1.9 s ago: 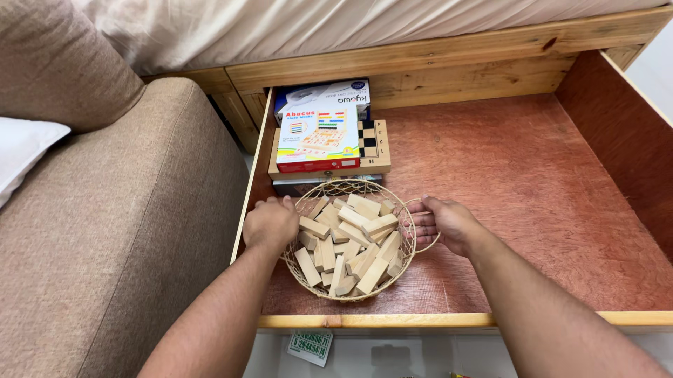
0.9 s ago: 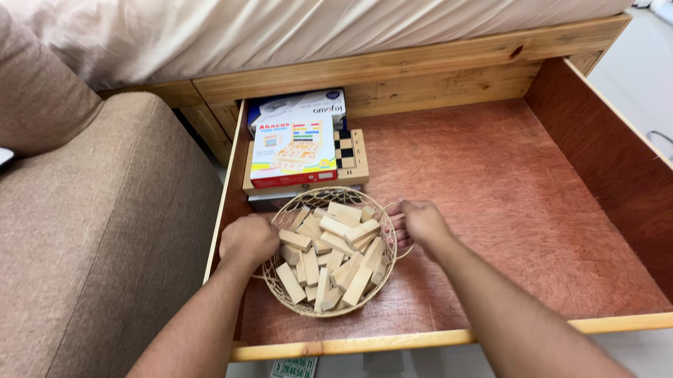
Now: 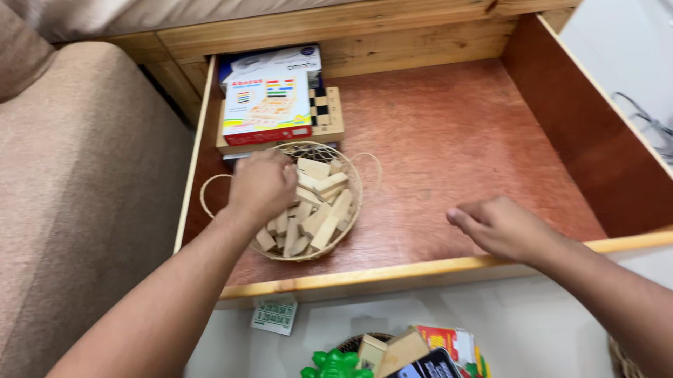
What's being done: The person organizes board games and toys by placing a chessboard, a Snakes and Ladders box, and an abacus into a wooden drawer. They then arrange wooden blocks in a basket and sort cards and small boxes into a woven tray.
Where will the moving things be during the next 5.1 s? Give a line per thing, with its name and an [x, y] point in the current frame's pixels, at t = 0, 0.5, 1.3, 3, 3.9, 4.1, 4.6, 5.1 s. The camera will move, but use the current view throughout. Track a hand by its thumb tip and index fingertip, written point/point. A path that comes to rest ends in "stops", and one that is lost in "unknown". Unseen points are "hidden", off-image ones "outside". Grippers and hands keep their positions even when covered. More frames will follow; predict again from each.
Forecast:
left hand: [297, 175]/[289, 172] [417, 289]/[410, 274] [581, 324]/[603, 301] [655, 344]/[655, 329] [556, 327]/[545, 309] [545, 318]/[538, 302] [554, 314]/[548, 304] [553, 313]/[544, 302]
right hand: [448, 215]/[459, 224] [531, 277]/[528, 258] outside unknown

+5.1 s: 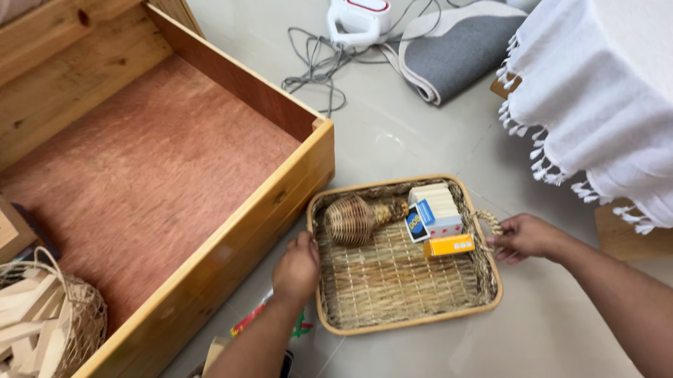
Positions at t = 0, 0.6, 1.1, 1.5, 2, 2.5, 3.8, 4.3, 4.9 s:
small wicker vase: [353, 219] [353, 219] [377, 205] [377, 227] [353, 242] stops
yellow card box: [449, 246] [451, 245] [456, 270] [461, 274] stops
thin stack of blue DOS cards: [420, 220] [420, 220] [420, 220] [434, 217] [415, 216] [440, 242] [416, 259] [393, 264] [392, 265]
left hand: [310, 245]/[307, 239] [341, 240]/[325, 216] [372, 240]/[362, 201] [380, 252]/[345, 228] [362, 269]/[324, 246] [422, 237]/[405, 230] [406, 240]/[414, 249] [386, 247]/[395, 251] [384, 247]/[395, 251]
right hand: [486, 242]/[489, 248] [463, 253]/[457, 231] [467, 289]/[464, 280] [445, 235]/[452, 225] [414, 230]/[417, 228] [439, 242]/[431, 238] [438, 235]/[431, 230] [448, 231]/[442, 216] [449, 233]/[444, 220]

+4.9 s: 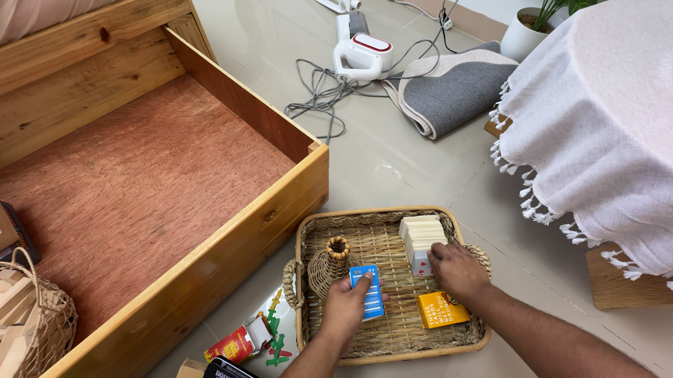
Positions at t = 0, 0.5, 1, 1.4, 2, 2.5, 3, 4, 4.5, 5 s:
thin stack of blue DOS cards: [367, 292] [370, 289] [375, 284] [375, 286] [375, 289] [375, 289] [372, 292] [373, 257] [367, 215] [405, 256]
thick deck of cream-edged cards: [423, 233] [423, 233] [423, 233] [423, 233] [423, 233] [423, 233] [419, 239] [420, 263] [414, 249] [428, 269]
deck of playing cards with red hearts: [424, 264] [425, 271] [425, 275] [423, 272] [426, 279] [439, 289] stops
right hand: [434, 266]/[431, 252] [434, 278]/[434, 266] [434, 289]/[433, 272] [429, 288]/[435, 275] [436, 291]/[428, 274] [430, 270]/[428, 255] [430, 260]/[421, 216] [427, 279]/[416, 269] [424, 270]/[416, 257] [425, 275]/[424, 269]

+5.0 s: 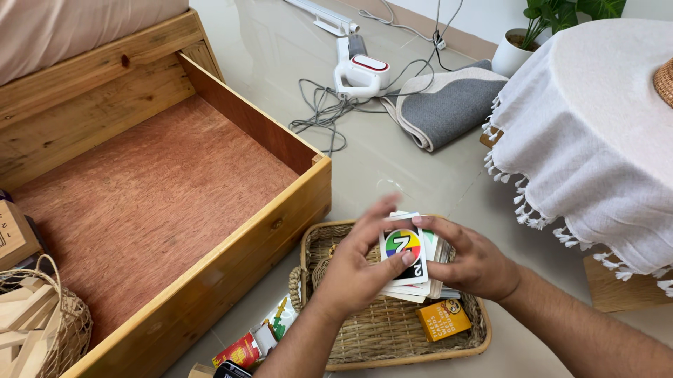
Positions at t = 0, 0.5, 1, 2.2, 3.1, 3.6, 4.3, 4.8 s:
thin stack of blue DOS cards: [403, 250] [371, 258] [394, 240] hidden [393, 247] [410, 241] [440, 231] [423, 243]
thick deck of cream-edged cards: [425, 262] [408, 264] [391, 230] [389, 314] [386, 232] [411, 234] [423, 234] [406, 223]
left hand: [402, 254]/[402, 229] [375, 252]/[403, 241] [406, 251]/[366, 206] [386, 340]/[376, 283] [352, 207]/[348, 196] [440, 285]/[390, 186] [456, 296]/[423, 180] [424, 225]/[383, 173]
right hand: [424, 272]/[422, 265] [424, 252]/[393, 231] [409, 246]/[399, 216] [389, 332]/[386, 297] [391, 242]/[377, 225] [435, 221]/[390, 221] [437, 223]/[395, 220] [413, 238]/[396, 216]

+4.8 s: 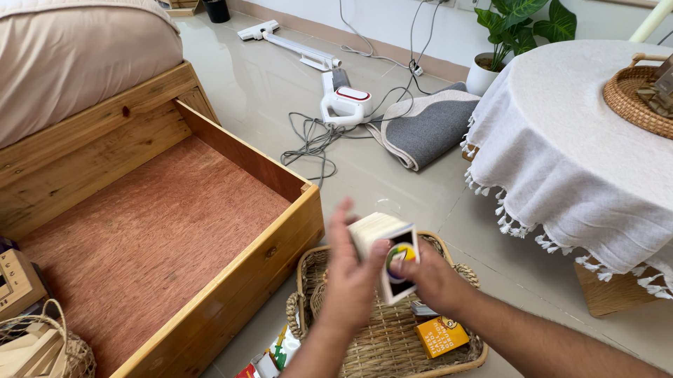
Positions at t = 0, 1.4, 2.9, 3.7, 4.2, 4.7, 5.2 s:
yellow card box: [442, 336] [442, 336] [442, 336] [442, 336] [442, 336] [442, 336] [434, 308]
thick deck of cream-edged cards: [384, 247] [408, 261] [409, 255] [417, 253] stops
deck of playing cards with red hearts: [425, 309] [425, 309] [436, 302] [428, 278] stops
left hand: [396, 248]/[358, 203] outside [413, 311]/[420, 304] [409, 285]/[409, 279] [411, 282]/[399, 269] [423, 302]/[406, 277] [425, 330]/[418, 289]
right hand: [393, 260]/[379, 240] [423, 277]/[405, 241] [428, 275]/[419, 243] [430, 271]/[431, 255] [439, 275]/[436, 269] [443, 276]/[436, 268] [429, 263]/[433, 261]

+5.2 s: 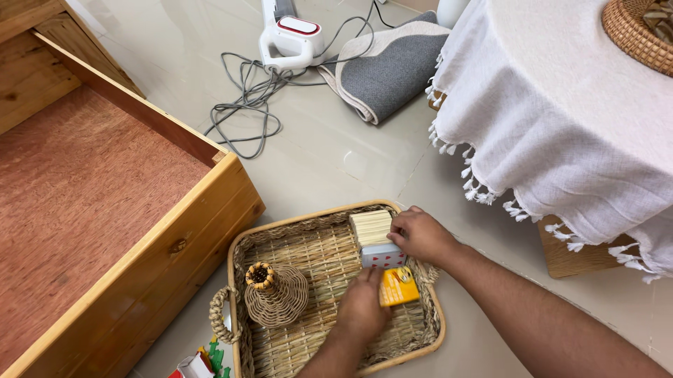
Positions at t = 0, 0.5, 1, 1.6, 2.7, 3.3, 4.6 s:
yellow card box: [397, 287] [394, 276] [384, 297] stops
red Wal Wal card box: [191, 369] [191, 369] [191, 369] [208, 369] [286, 269] [260, 270] [253, 291]
left hand: [385, 314]/[379, 268] [388, 299]/[364, 263] outside/[371, 359] outside/[195, 360] [253, 290]/[244, 241] [219, 305]/[215, 229] [212, 258]/[228, 245]
right hand: [391, 239]/[396, 236] [410, 237]/[414, 223] [414, 240]/[419, 227] [411, 225]/[415, 222] [295, 300]/[277, 256] [277, 296]/[293, 204] [271, 307]/[267, 235]

